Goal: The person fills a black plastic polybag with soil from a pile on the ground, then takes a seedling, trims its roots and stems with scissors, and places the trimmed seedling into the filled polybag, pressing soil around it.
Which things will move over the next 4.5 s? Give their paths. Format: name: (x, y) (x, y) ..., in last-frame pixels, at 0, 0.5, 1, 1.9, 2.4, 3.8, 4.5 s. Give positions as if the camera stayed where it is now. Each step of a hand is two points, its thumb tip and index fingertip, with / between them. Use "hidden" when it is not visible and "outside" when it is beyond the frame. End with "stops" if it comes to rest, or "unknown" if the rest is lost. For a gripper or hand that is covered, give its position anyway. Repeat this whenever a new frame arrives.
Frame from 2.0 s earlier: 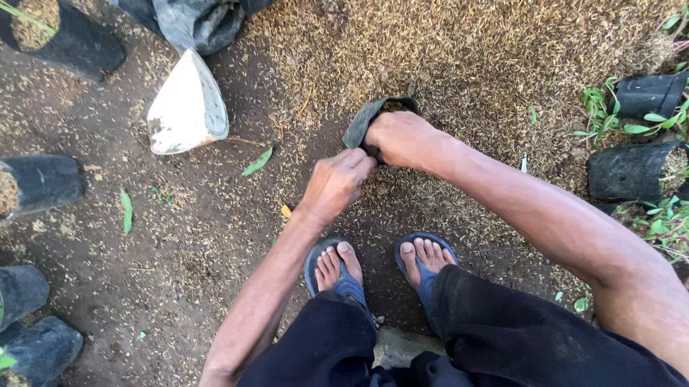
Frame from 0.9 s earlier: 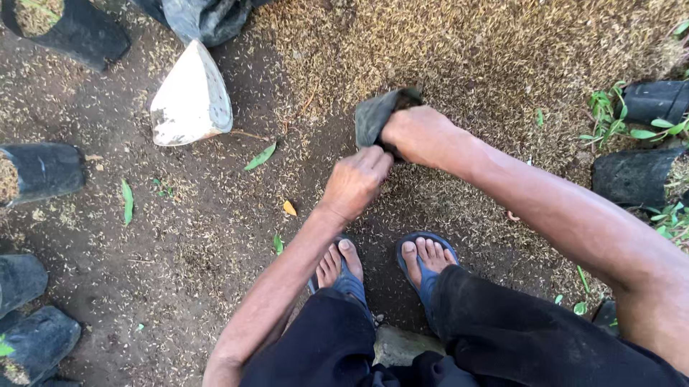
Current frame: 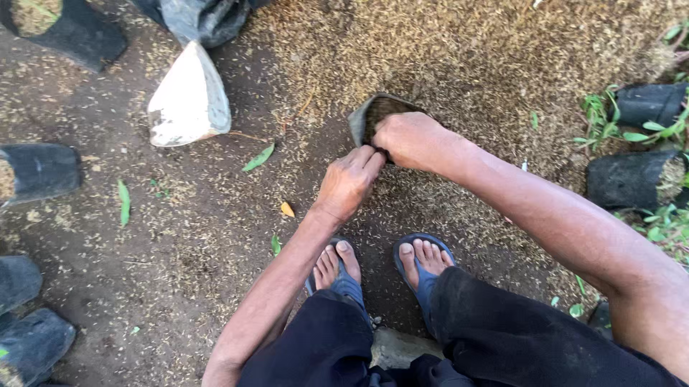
black plastic polybag: (379, 120) (373, 114) (385, 119) (389, 121) (395, 126) (381, 126) (381, 126)
left hand: (367, 175)/(378, 159) (376, 165)/(387, 152) (372, 164)/(381, 148) (368, 172)/(376, 162) (375, 140)/(359, 130) (328, 156)/(325, 162) (332, 156)/(329, 159)
right hand: (391, 146)/(387, 145) (396, 132)/(391, 133) (401, 99)/(402, 74) (401, 144)/(394, 141) (414, 105)/(425, 93) (441, 56)/(430, 69) (412, 66)/(407, 68)

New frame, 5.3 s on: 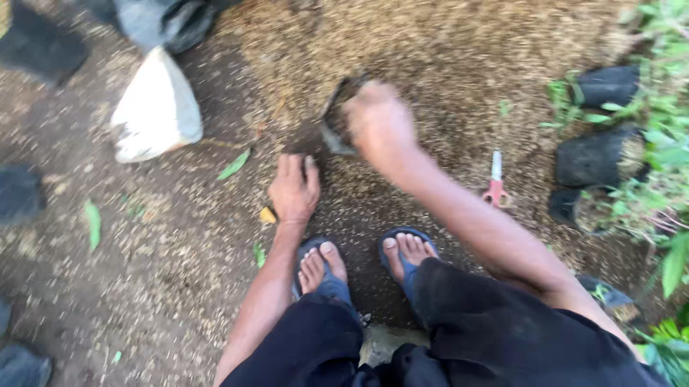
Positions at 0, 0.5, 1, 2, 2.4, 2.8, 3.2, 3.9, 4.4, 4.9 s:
red-handled scissors: (496, 183) (496, 183) (496, 183) (491, 178) (490, 185) (489, 183) (490, 184) (490, 185) (490, 185) (448, 200)
leafy seedling with long reddish stem: hidden hidden hidden (412, 151) (411, 154) (410, 152) (410, 152) (408, 149) (400, 153) (394, 163)
left hand: (309, 159)/(304, 160) (302, 167)/(297, 166) (297, 171)/(292, 174) (373, 184)/(375, 179) (344, 174)/(327, 165) (371, 200)/(358, 206) (369, 202)/(352, 206) (382, 177)/(376, 173) (366, 192)/(366, 181) (365, 195)/(365, 193)
right hand: (354, 119)/(349, 110) (519, 117)/(522, 114) (595, 115)/(577, 121) (485, 189)/(497, 182) (487, 209)/(500, 197) (481, 200)/(497, 191) (480, 200)/(498, 194) (481, 204)/(497, 196) (481, 204)/(497, 196) (454, 227)/(448, 210)

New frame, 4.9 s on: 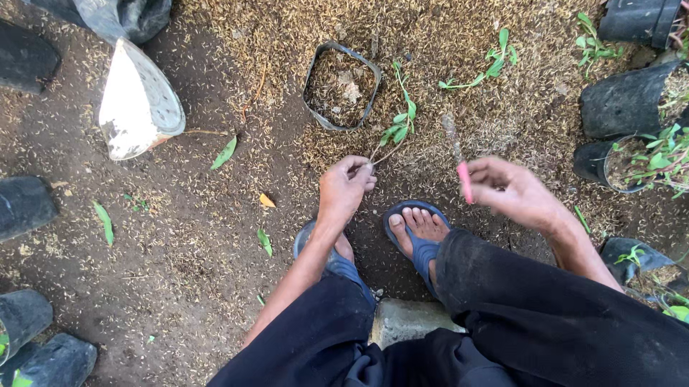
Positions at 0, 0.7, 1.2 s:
red-handled scissors: (461, 163) (407, 188) (404, 185)
left hand: (369, 165)/(371, 162) (364, 170)/(367, 171) (365, 172)/(366, 176)
right hand: (469, 193)/(463, 174) (423, 209)/(409, 195) (418, 206)/(407, 192)

